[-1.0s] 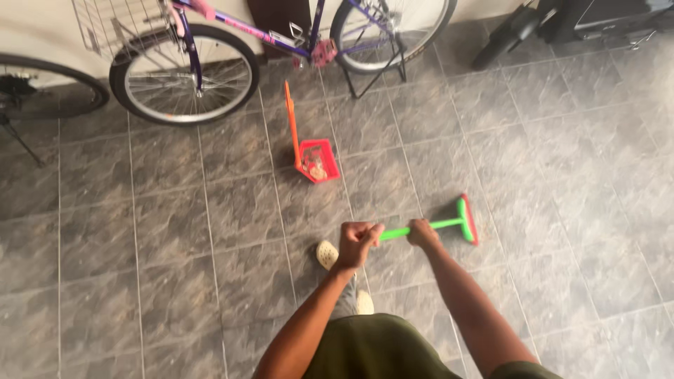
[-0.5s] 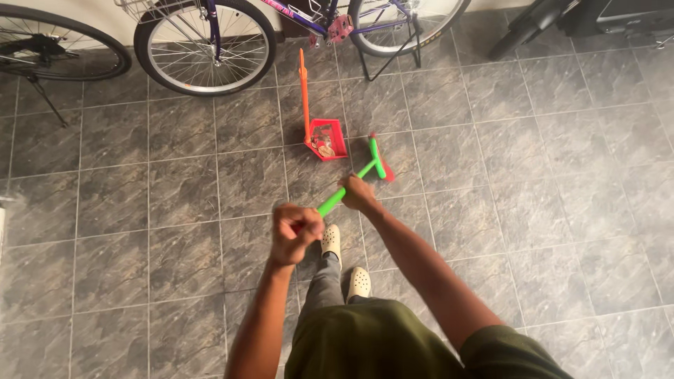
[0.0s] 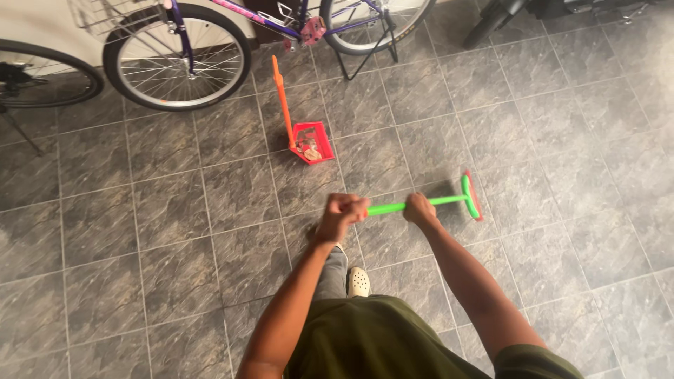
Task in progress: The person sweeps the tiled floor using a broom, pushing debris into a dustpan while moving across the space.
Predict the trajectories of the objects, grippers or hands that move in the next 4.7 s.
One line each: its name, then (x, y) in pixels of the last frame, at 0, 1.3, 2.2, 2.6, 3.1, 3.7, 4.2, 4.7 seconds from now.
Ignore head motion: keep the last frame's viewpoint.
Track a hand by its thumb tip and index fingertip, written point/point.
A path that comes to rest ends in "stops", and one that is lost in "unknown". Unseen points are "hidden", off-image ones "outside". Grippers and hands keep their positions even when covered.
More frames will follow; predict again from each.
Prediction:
green broom with red bristles: (432, 202) (436, 147) (406, 110) (468, 133) (394, 98) (480, 85) (395, 55) (454, 74)
left hand: (366, 204)/(358, 220) (378, 150)/(383, 154) (310, 96)/(331, 118) (415, 123)/(414, 141) (294, 99)/(314, 118) (437, 66)/(432, 83) outside/(340, 4) (378, 60)/(385, 76)
right hand: (408, 208)/(408, 204) (413, 158)/(412, 157) (375, 137)/(377, 138) (438, 152)/(436, 151) (360, 127)/(358, 128) (445, 110)/(448, 110) (365, 86)/(365, 88) (424, 98)/(427, 98)

